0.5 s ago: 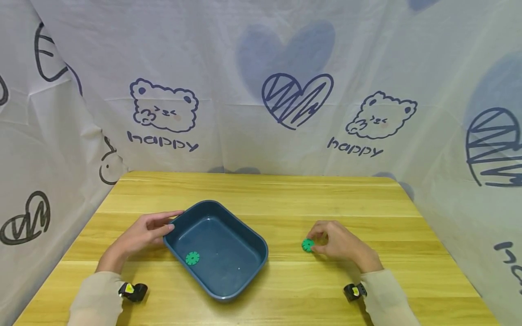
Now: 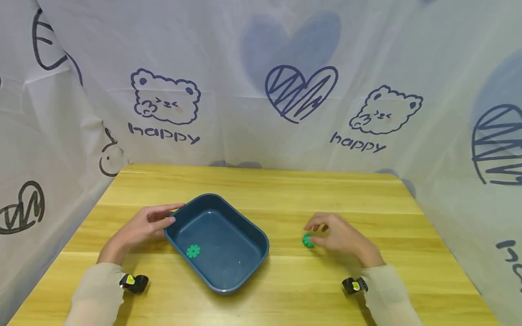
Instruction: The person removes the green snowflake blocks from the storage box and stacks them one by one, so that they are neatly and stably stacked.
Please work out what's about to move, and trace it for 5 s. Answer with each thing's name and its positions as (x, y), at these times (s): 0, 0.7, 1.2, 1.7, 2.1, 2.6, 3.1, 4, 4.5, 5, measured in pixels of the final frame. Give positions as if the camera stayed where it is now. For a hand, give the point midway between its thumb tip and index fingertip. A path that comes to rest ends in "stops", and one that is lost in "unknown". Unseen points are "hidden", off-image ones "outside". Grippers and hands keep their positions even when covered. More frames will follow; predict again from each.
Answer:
green snowflake block: (193, 251) (193, 251) (193, 251) (193, 251) (193, 251) (196, 256) (205, 264) (210, 266) (220, 257) (243, 243)
right hand: (301, 231) (263, 230) (236, 235) (215, 243) (205, 249) (199, 253) (204, 259) (210, 261) (221, 253) (241, 241)

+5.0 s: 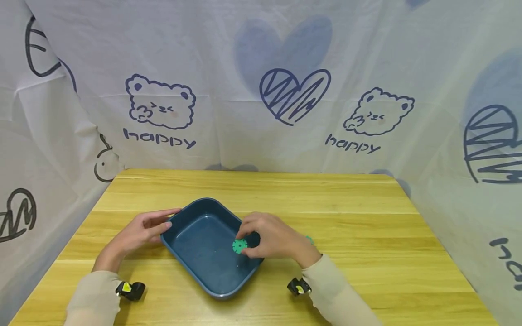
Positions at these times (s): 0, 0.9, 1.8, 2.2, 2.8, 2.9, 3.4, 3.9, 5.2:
green snowflake block: (240, 245) (278, 233) (305, 236) stops
right hand: (238, 244) (275, 231) (300, 232) (304, 234) (302, 237) stops

